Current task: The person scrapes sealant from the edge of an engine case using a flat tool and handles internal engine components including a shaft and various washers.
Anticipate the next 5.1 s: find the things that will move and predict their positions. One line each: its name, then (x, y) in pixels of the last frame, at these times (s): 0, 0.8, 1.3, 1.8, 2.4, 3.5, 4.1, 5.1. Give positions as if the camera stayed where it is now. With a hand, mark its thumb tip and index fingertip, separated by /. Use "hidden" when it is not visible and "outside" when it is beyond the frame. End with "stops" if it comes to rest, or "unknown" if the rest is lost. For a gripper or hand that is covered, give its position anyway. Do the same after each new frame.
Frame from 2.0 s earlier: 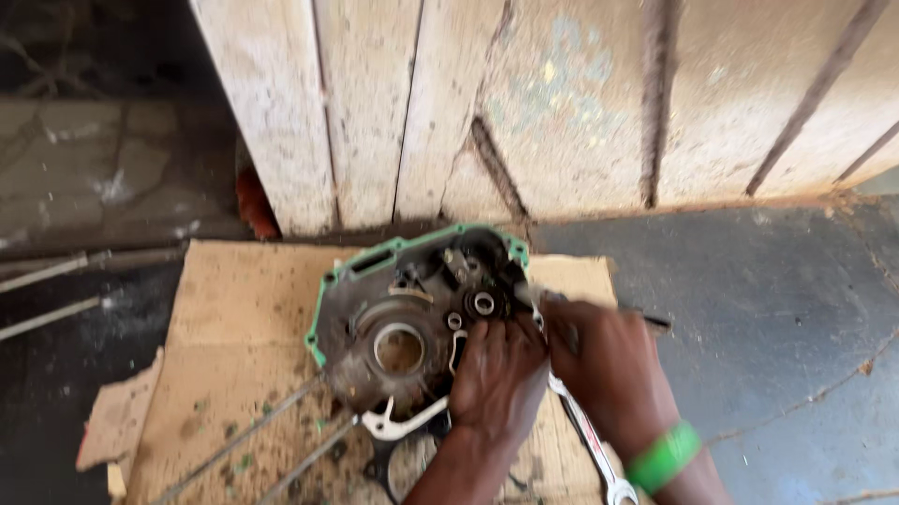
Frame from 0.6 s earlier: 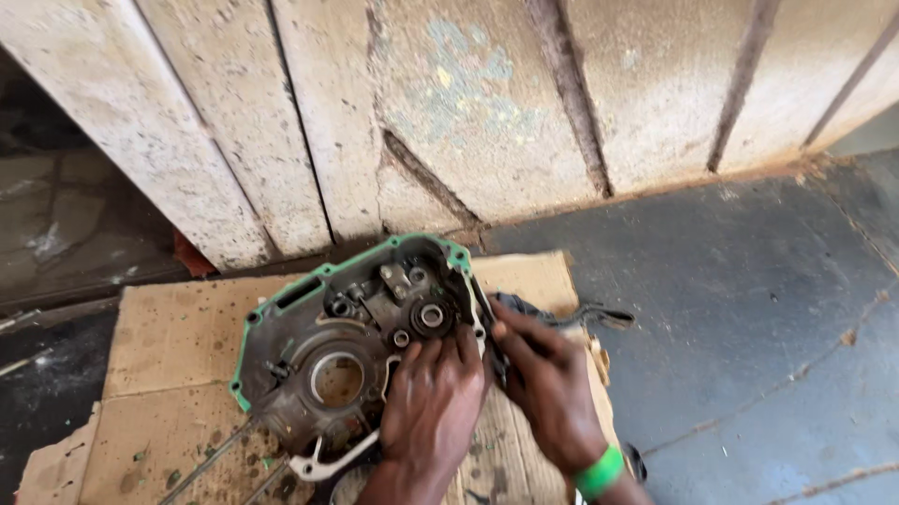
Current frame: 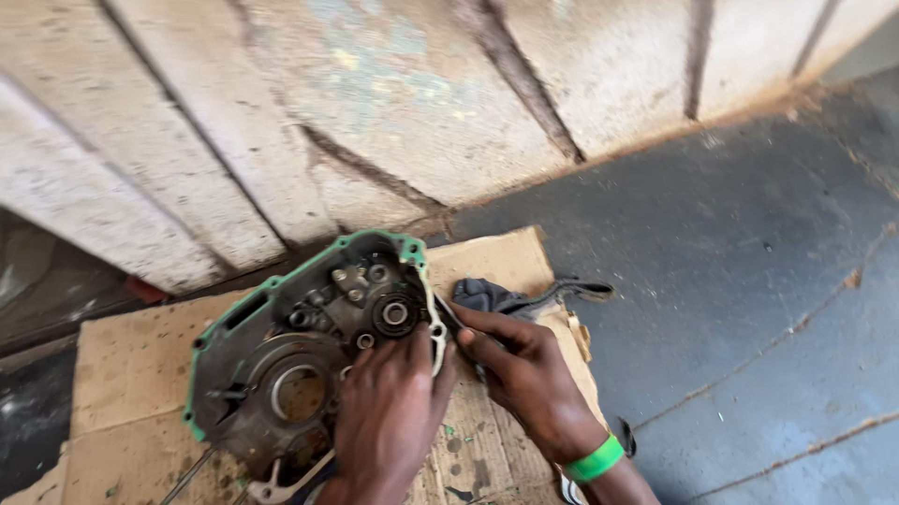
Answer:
flat metal scraper: (461, 330) (457, 319) (416, 316) (439, 304) (423, 314) (479, 278) (465, 273) (475, 273)
left hand: (444, 352)/(422, 342) (429, 345)/(422, 323) (443, 348)/(427, 365) (448, 363)/(435, 381) (442, 347)/(426, 382) (366, 327)/(379, 297) (372, 324)/(377, 302) (359, 317)/(375, 294)
right hand: (466, 337)/(447, 319) (473, 360)/(462, 330) (435, 348)/(428, 327) (438, 313)/(442, 306) (430, 339)/(424, 315) (476, 302)/(479, 273) (469, 298)/(472, 271) (480, 297)/(479, 276)

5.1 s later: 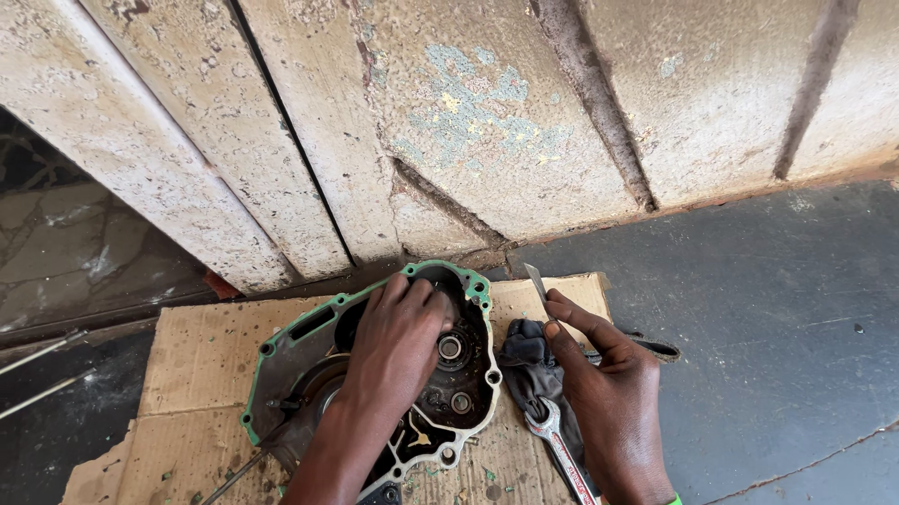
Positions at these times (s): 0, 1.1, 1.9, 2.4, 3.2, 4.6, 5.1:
flat metal scraper: (548, 307) (600, 287) (597, 288) (748, 283) (537, 351) (470, 323) (509, 322)
left hand: (422, 332)/(440, 312) (443, 356)/(451, 353) (449, 368)/(455, 358) (629, 423)/(607, 387) (437, 300)/(404, 260) (426, 334)/(424, 290) (437, 358)/(412, 279)
right hand: (552, 333)/(550, 311) (605, 312)/(605, 289) (603, 313)/(602, 287) (760, 287)/(762, 258) (540, 368)/(530, 337) (470, 381)/(470, 335) (512, 349)/(497, 311)

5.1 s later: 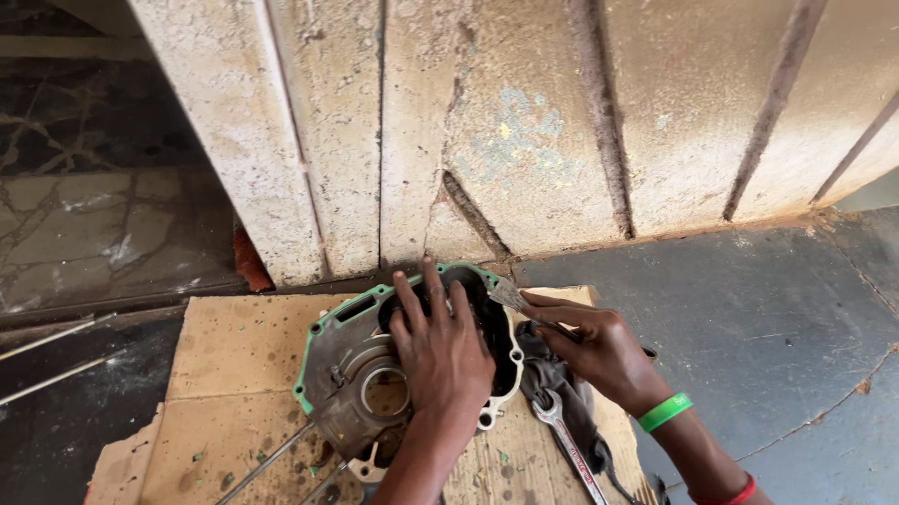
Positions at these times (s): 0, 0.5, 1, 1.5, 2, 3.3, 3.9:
flat metal scraper: (535, 313) (555, 294) (527, 308) (507, 333) (478, 338) stops
left hand: (466, 348)/(446, 279) (490, 307)/(478, 279) (445, 303)/(443, 281) (480, 299)/(462, 288) (480, 308)/(472, 300) (452, 320)/(476, 302) (457, 319)/(479, 302)
right hand: (538, 335)/(524, 305) (551, 314)/(547, 289) (536, 314)/(537, 293) (512, 363)/(523, 306) (462, 391)/(491, 329) (450, 352)/(480, 315) (457, 334)/(487, 299)

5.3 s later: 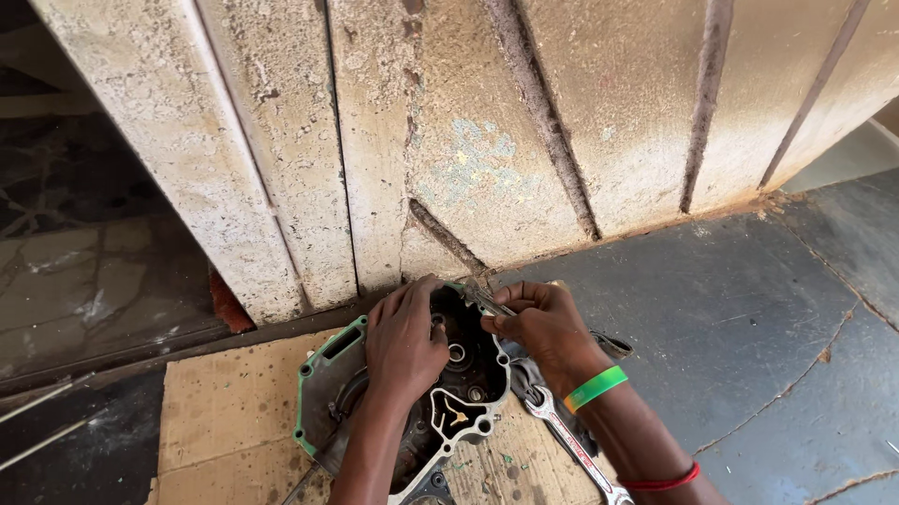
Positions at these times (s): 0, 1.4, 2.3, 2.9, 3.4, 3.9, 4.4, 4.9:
flat metal scraper: (499, 309) (671, 291) (682, 281) (597, 319) (600, 342) stops
silver open-ended wrench: (576, 449) (576, 449) (576, 449) (576, 449) (562, 447) (577, 397) (552, 291) (564, 273)
left hand: (436, 331)/(430, 279) (432, 305)/(448, 287) (469, 428)/(451, 367) (444, 456)/(457, 402) (483, 368)/(431, 308) (476, 365)/(431, 320) (472, 371)/(432, 320) (466, 373)/(432, 316)
right hand: (496, 324)/(495, 306) (631, 319)/(634, 307) (647, 295)/(636, 286) (588, 334)/(587, 324) (569, 437)/(584, 437) (600, 413)/(595, 412) (567, 293)/(556, 291) (568, 282)/(559, 297)

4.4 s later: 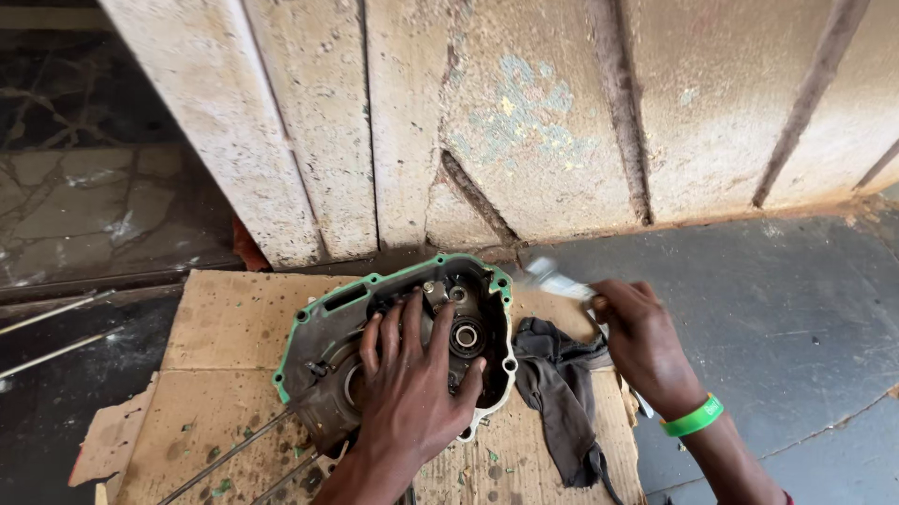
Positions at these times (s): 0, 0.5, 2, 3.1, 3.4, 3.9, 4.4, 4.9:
flat metal scraper: (628, 379) (628, 379) (628, 379) (599, 299) (568, 307) (570, 286) (565, 273) (564, 275)
silver open-ended wrench: (583, 293) (600, 275) (597, 313) (521, 298) stops
left hand: (478, 367)/(444, 304) (471, 367)/(444, 300) (468, 367)/(444, 303) (507, 402)/(469, 315) (490, 415)/(473, 336) (490, 414)/(477, 346) (497, 416)/(480, 331) (496, 418)/(480, 332)
right hand: (600, 298)/(588, 293) (604, 285)/(591, 300) (613, 326)/(599, 321) (602, 300)/(605, 271) (545, 324)/(552, 313) (549, 294)/(559, 280) (549, 290)/(548, 284) (558, 298)/(548, 291)

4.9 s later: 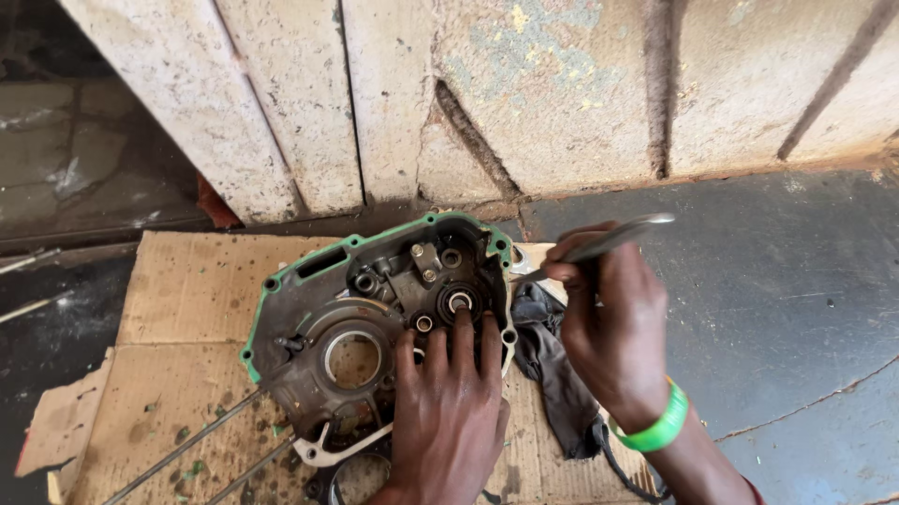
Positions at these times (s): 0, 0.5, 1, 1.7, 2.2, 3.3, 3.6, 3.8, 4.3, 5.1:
flat metal scraper: (593, 248) (567, 248) (548, 224) (585, 235) (588, 233) (571, 236) (573, 236) (592, 220) (565, 235) (595, 212)
left hand: (500, 406)/(482, 311) (481, 381)/(489, 299) (492, 389)/(496, 300) (490, 374)/(493, 303) (487, 374)/(484, 314) (493, 360)/(487, 315) (492, 359)/(485, 316) (492, 363)/(484, 319) (494, 362)/(486, 320) (486, 365)/(480, 322)
right hand: (577, 274)/(566, 266) (568, 273)/(557, 267) (550, 258)/(538, 244) (567, 260)/(561, 247) (563, 250)/(559, 241) (559, 260)/(546, 244) (565, 248)/(554, 246) (562, 240)/(557, 235) (558, 248)/(548, 235) (568, 247)/(559, 229)

